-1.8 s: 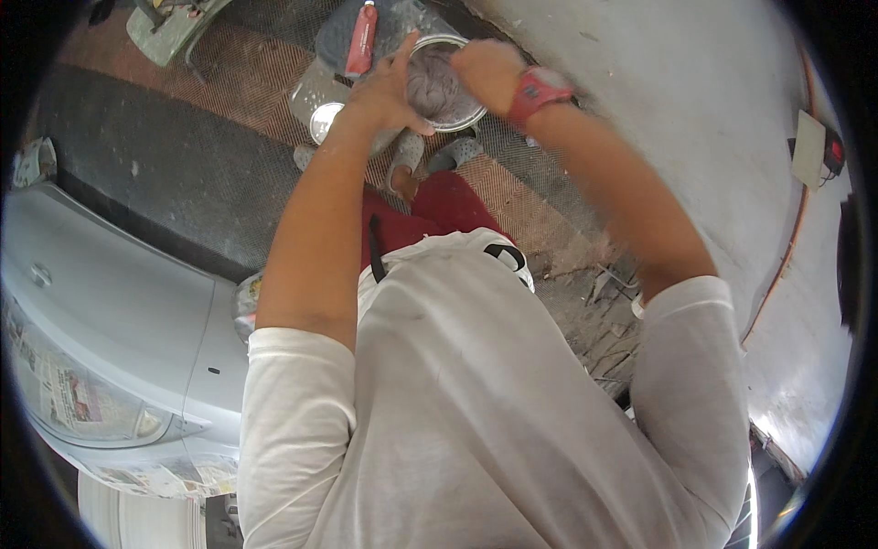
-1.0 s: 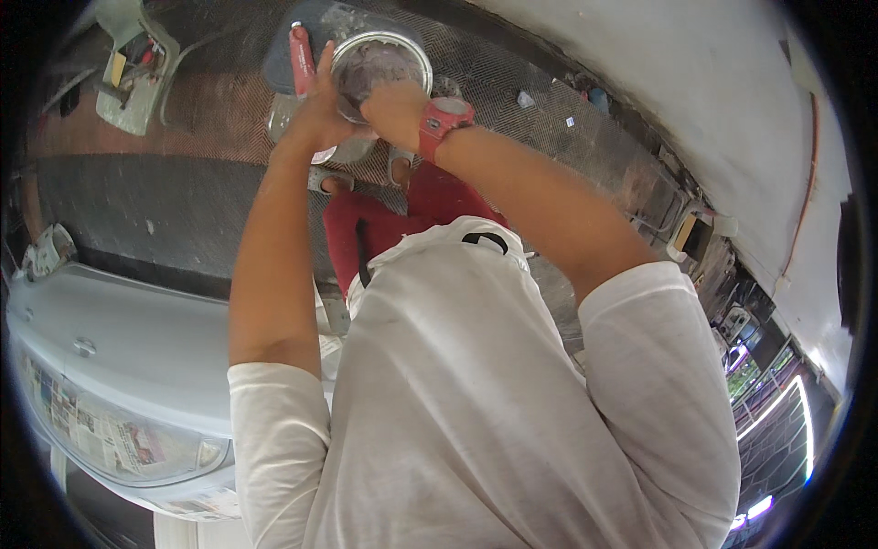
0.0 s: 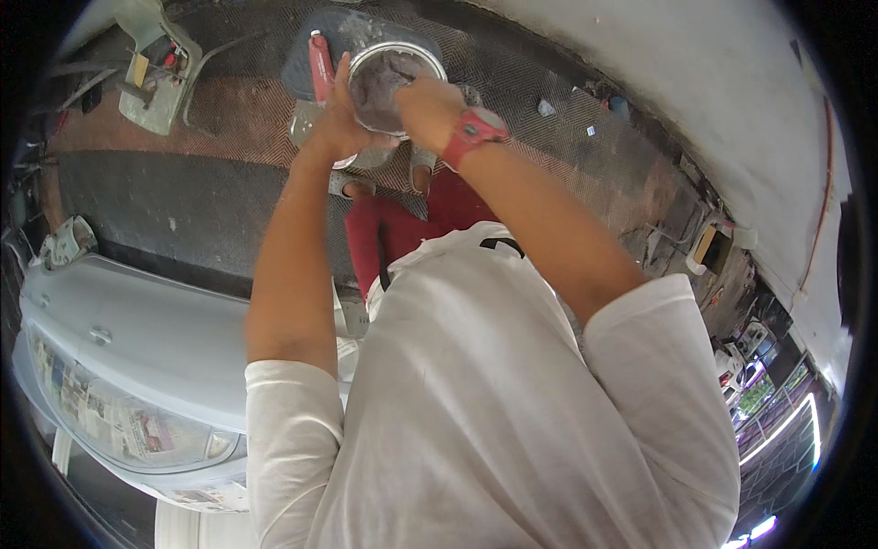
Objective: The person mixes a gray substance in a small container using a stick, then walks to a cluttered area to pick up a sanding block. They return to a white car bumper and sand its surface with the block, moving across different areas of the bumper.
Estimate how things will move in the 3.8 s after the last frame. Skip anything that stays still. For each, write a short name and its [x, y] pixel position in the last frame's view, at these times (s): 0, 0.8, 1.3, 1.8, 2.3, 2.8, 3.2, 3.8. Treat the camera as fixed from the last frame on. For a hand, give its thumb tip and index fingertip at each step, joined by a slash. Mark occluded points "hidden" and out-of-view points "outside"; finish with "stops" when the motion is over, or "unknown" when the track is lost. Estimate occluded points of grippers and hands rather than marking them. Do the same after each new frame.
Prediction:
thin mixing stick: [402, 74] [395, 74] [390, 74] [393, 65] [433, 106] [416, 62] [406, 105] [405, 57]
left hand: [389, 134]/[343, 46] [393, 136]/[346, 50] [395, 137]/[349, 51] [402, 133]/[356, 46] [411, 134]/[364, 47] [397, 135]/[350, 51] stops
right hand: [415, 109]/[415, 100] [391, 110]/[388, 104] [416, 83]/[416, 77] [417, 73]/[416, 72] [440, 110]/[444, 110] [435, 75]/[435, 72] [437, 107]/[432, 100] [419, 80]/[419, 75]

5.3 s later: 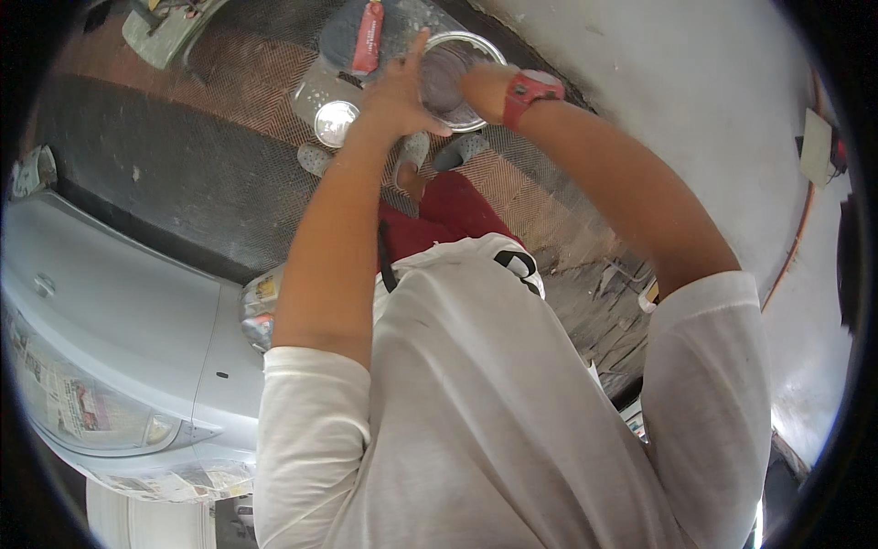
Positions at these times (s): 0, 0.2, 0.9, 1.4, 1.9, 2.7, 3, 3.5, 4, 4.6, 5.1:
thin mixing stick: [456, 80] [465, 114] hidden hidden [452, 70] [449, 95] [449, 90] [450, 81] [435, 88] [443, 95] [452, 101]
right hand: [487, 103]/[479, 97] [489, 121]/[486, 117] [466, 113]/[461, 109] [482, 91]/[477, 84] [466, 86]/[464, 79] [472, 112]/[469, 111] [446, 87]/[443, 80] [465, 118]/[461, 111] [466, 111]/[462, 103] [473, 85]/[474, 81] [485, 96]/[485, 96]

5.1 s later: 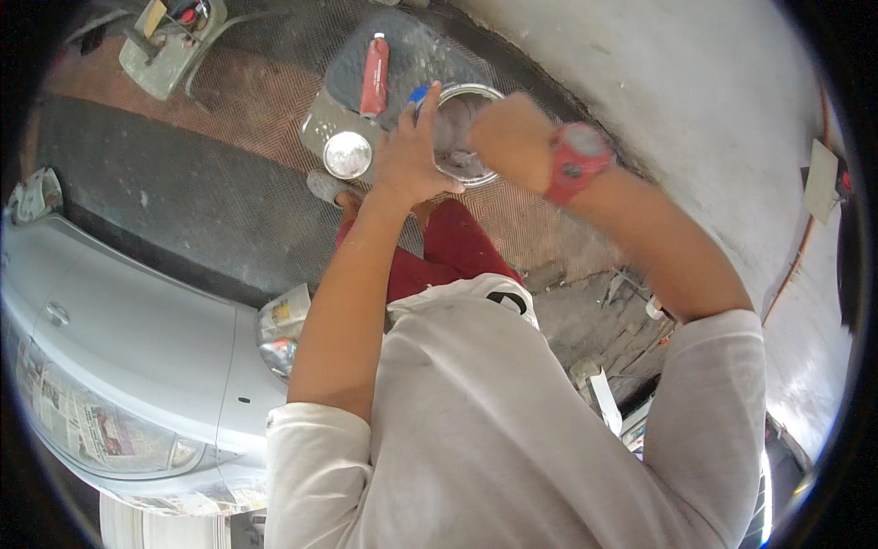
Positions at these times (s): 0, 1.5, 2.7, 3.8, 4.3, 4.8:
thin mixing stick: [464, 155] hidden [458, 100] [481, 153] [472, 120] [468, 113]
left hand: [452, 190]/[430, 83] [451, 183]/[426, 78] [442, 179]/[419, 76] [454, 183]/[432, 82] [445, 177]/[422, 75] [417, 173]/[420, 65]
right hand: [497, 150]/[496, 149] [482, 131]/[483, 127] [474, 125]/[473, 119] [498, 166]/[497, 163] [494, 149]/[491, 148] [488, 144]/[488, 124]

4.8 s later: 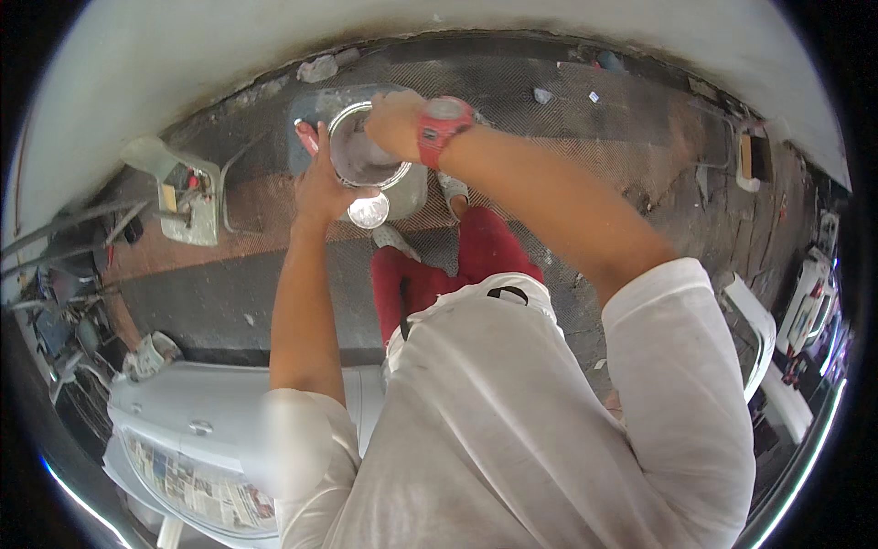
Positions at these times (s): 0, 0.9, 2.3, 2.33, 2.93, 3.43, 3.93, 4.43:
left hand: [374, 193]/[317, 125] [366, 239]/[345, 211] [704, 276]/[701, 260] [707, 283]/[705, 269] [681, 360]/[679, 348] [670, 400]/[667, 395] [641, 436]/[640, 432] [597, 471]/[595, 468]
right hand: [391, 139]/[385, 124] [438, 371]/[437, 375] [549, 343]/[541, 340] [558, 347]/[549, 344] [631, 431]/[626, 430] [596, 412]/[591, 410] [603, 470]/[597, 468] [560, 476]/[557, 471]

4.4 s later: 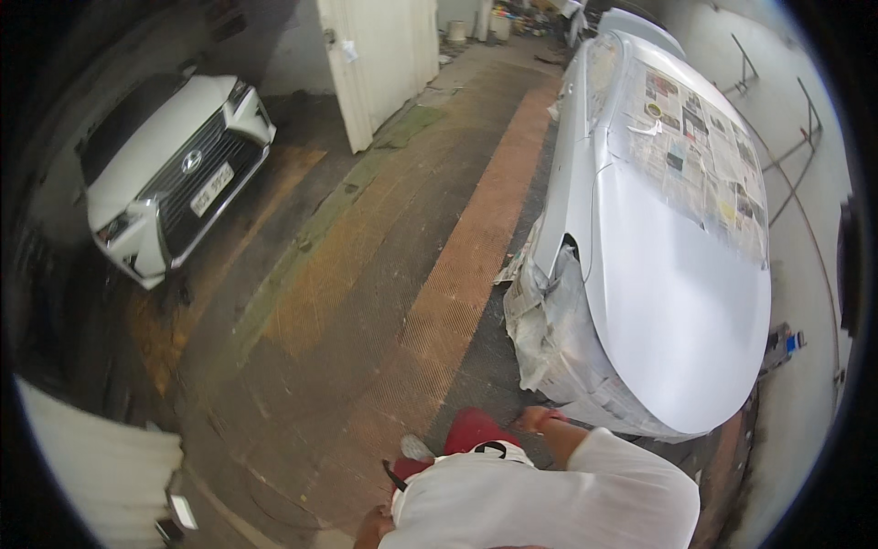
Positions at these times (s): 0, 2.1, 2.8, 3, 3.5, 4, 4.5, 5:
right hand: [517, 426]/[524, 422] [483, 55]/[487, 57] [509, 88]/[513, 94] [509, 67]/[514, 72] [514, 52]/[518, 55] [526, 59]/[530, 64] [529, 23]/[531, 25] [536, 44]/[538, 47]

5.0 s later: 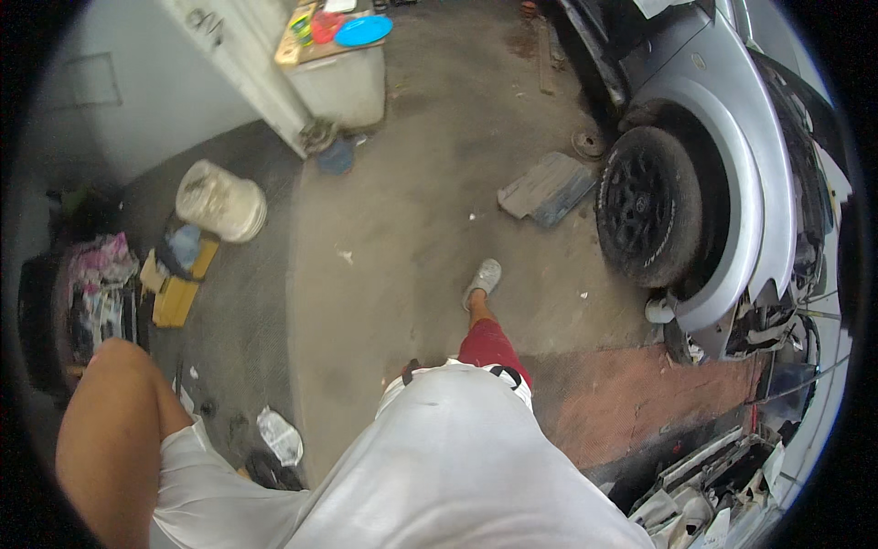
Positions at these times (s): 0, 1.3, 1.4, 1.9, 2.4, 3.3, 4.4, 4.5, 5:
left hand: outside outside outside [424, 13]/[417, 23] outside outside outside stops
right hand: [555, 441]/[562, 441] [535, 101]/[540, 112] [532, 79]/[537, 87] outside outside outside outside outside outside

